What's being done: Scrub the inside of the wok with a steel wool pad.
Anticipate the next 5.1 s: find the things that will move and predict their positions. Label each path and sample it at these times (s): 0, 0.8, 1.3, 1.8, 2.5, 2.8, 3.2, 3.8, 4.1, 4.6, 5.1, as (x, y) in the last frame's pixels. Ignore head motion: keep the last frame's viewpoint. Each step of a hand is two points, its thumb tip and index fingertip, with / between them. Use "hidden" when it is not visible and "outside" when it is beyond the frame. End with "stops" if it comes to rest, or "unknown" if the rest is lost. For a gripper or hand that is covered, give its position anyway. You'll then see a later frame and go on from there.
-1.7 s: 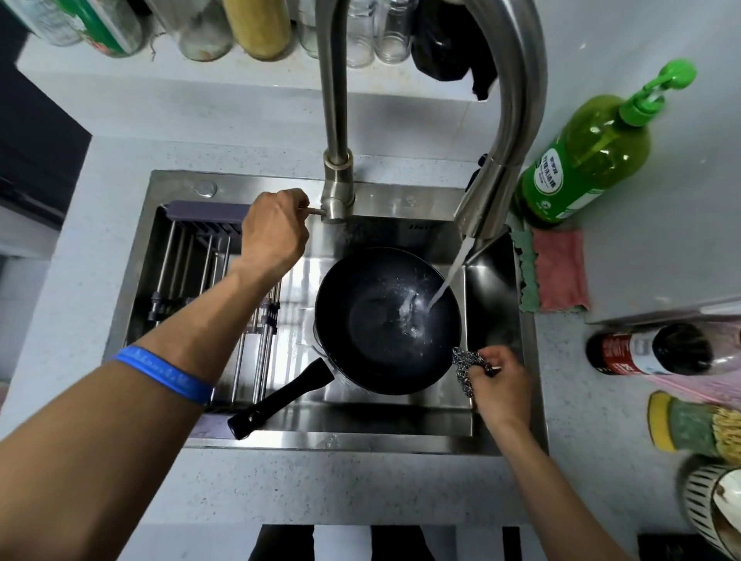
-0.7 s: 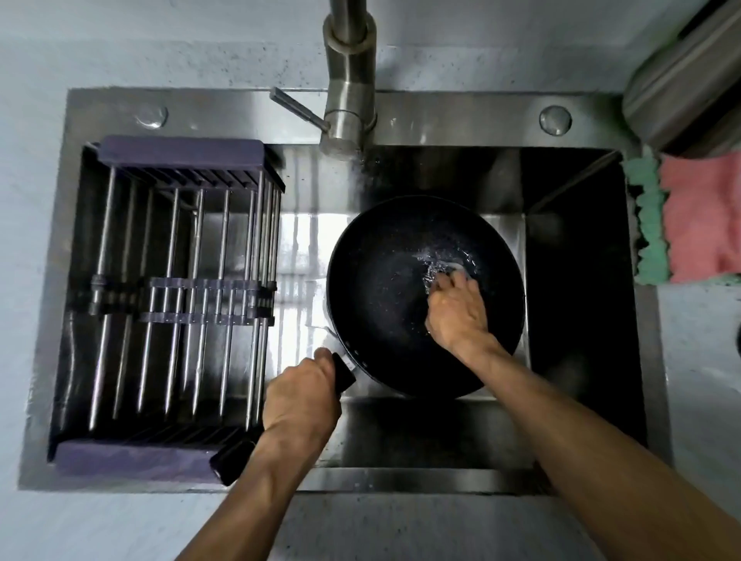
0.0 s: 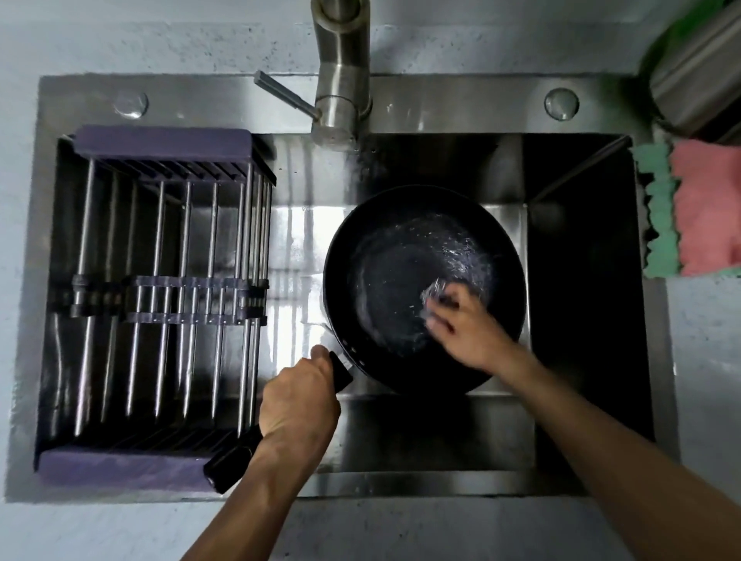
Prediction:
steel wool pad: (437, 296) (392, 265) (405, 316) (447, 300) (388, 304) (382, 295) (440, 259) (435, 256) (397, 245) (378, 227) (475, 283)
right hand: (418, 318)/(416, 299) (385, 296)/(385, 276) (374, 325)/(380, 292) (400, 318)/(406, 291) (378, 312)/(376, 284) (374, 317)/(370, 296) (399, 292)/(408, 269) (392, 285)/(400, 260) (359, 266)/(372, 247) (362, 269)/(371, 233) (458, 306)/(478, 290)

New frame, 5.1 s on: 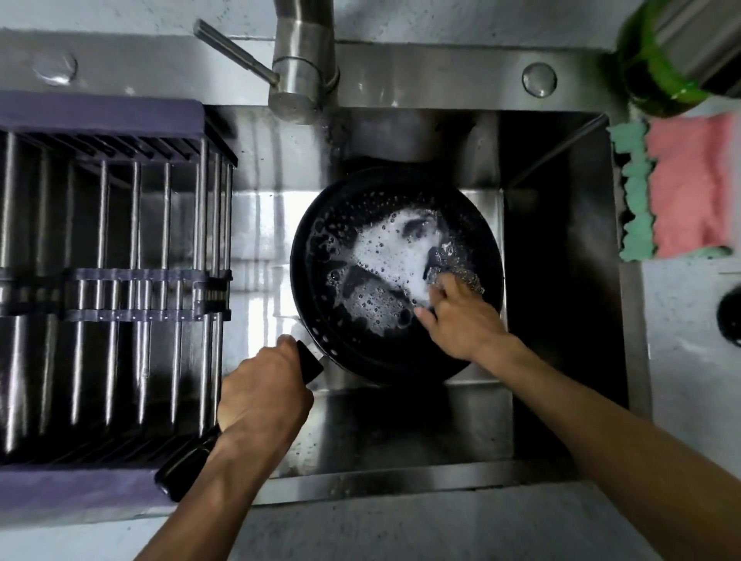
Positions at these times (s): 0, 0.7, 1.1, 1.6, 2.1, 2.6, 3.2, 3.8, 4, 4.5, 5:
steel wool pad: (453, 271) (428, 349) (355, 337) (416, 234) (393, 234) (354, 292) (322, 252) (361, 207) (341, 206) (411, 237) (465, 253)
right hand: (436, 294)/(456, 278) (391, 369)/(395, 341) (354, 373)/(359, 349) (367, 285)/(380, 250) (360, 268)/(373, 252) (356, 297)/(359, 278) (326, 275)/(333, 253) (330, 232)/(353, 214) (324, 224)/(348, 204) (389, 260)/(400, 227) (421, 294)/(434, 260)

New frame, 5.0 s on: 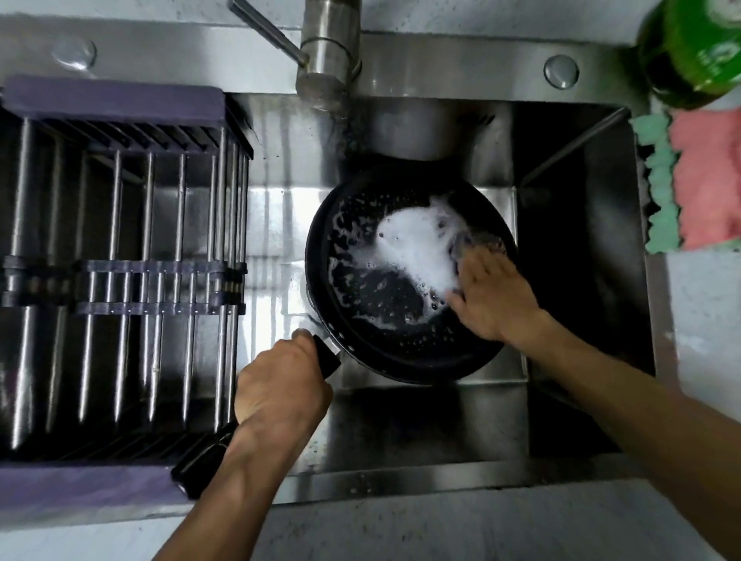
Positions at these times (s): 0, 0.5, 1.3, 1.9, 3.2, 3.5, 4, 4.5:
steel wool pad: (480, 250) (480, 311) (402, 257) (420, 339) (426, 266) (429, 287) (353, 226) (482, 278)
right hand: (435, 292)/(447, 258) (432, 337)/(436, 329) (381, 292)/(384, 261) (407, 366)/(403, 352) (376, 303)/(382, 271) (395, 313)/(398, 297) (355, 260)/(359, 227) (446, 306)/(458, 280)

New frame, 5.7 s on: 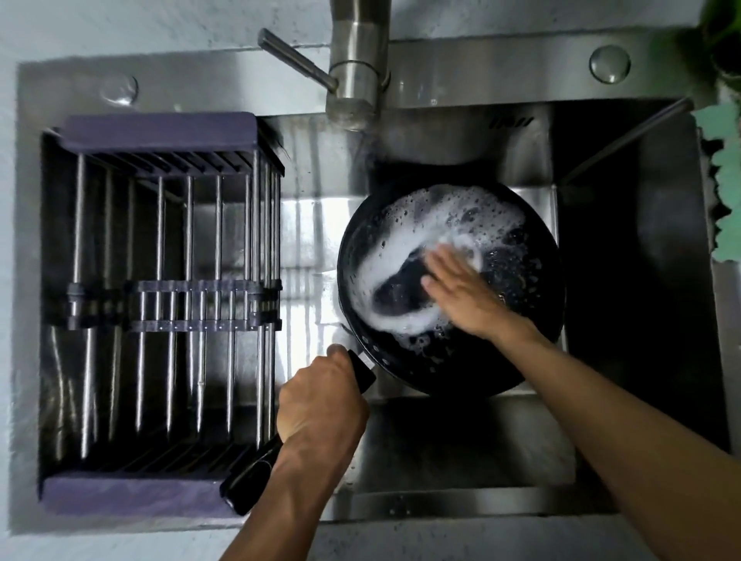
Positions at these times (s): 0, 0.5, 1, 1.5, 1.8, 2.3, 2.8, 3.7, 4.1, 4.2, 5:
steel wool pad: (453, 253) (385, 218) (426, 333) (387, 238) (429, 269) (483, 269) (510, 334) (386, 212) (353, 274) (444, 329) (458, 238)
right hand: (419, 272)/(424, 242) (353, 269)/(368, 230) (409, 368)/(403, 336) (396, 274)/(388, 243) (419, 300)/(422, 276) (436, 323)/(442, 294) (462, 366)/(469, 353) (349, 249)/(369, 222) (365, 315)/(359, 298) (433, 347)/(426, 326) (434, 283)/(441, 253)

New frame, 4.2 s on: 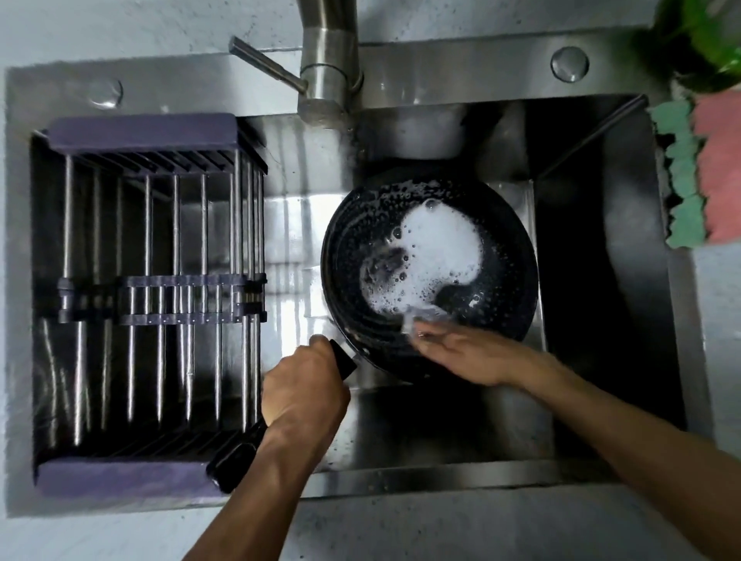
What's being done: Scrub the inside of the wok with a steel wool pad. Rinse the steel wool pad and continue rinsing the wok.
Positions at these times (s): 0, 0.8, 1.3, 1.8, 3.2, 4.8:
steel wool pad: (425, 320) (438, 233) (477, 301) (448, 352) (401, 195) (506, 323)
left hand: (323, 372)/(322, 349) (324, 372)/(321, 349) (326, 376)/(319, 348) (324, 375)/(318, 349) (319, 373)/(318, 351) (305, 137)/(284, 109)
right hand: (414, 337)/(409, 318) (415, 276)/(422, 248) (440, 335)/(447, 321) (440, 356)/(444, 350) (363, 237)/(387, 196) (530, 309)/(487, 288)

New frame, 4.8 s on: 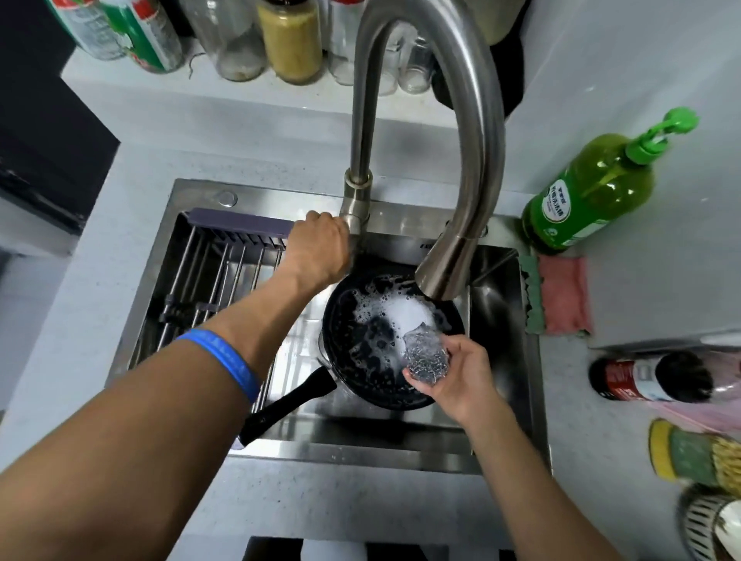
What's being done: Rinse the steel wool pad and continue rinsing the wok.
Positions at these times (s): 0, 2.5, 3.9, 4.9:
steel wool pad: (425, 354) hidden (414, 308) hidden

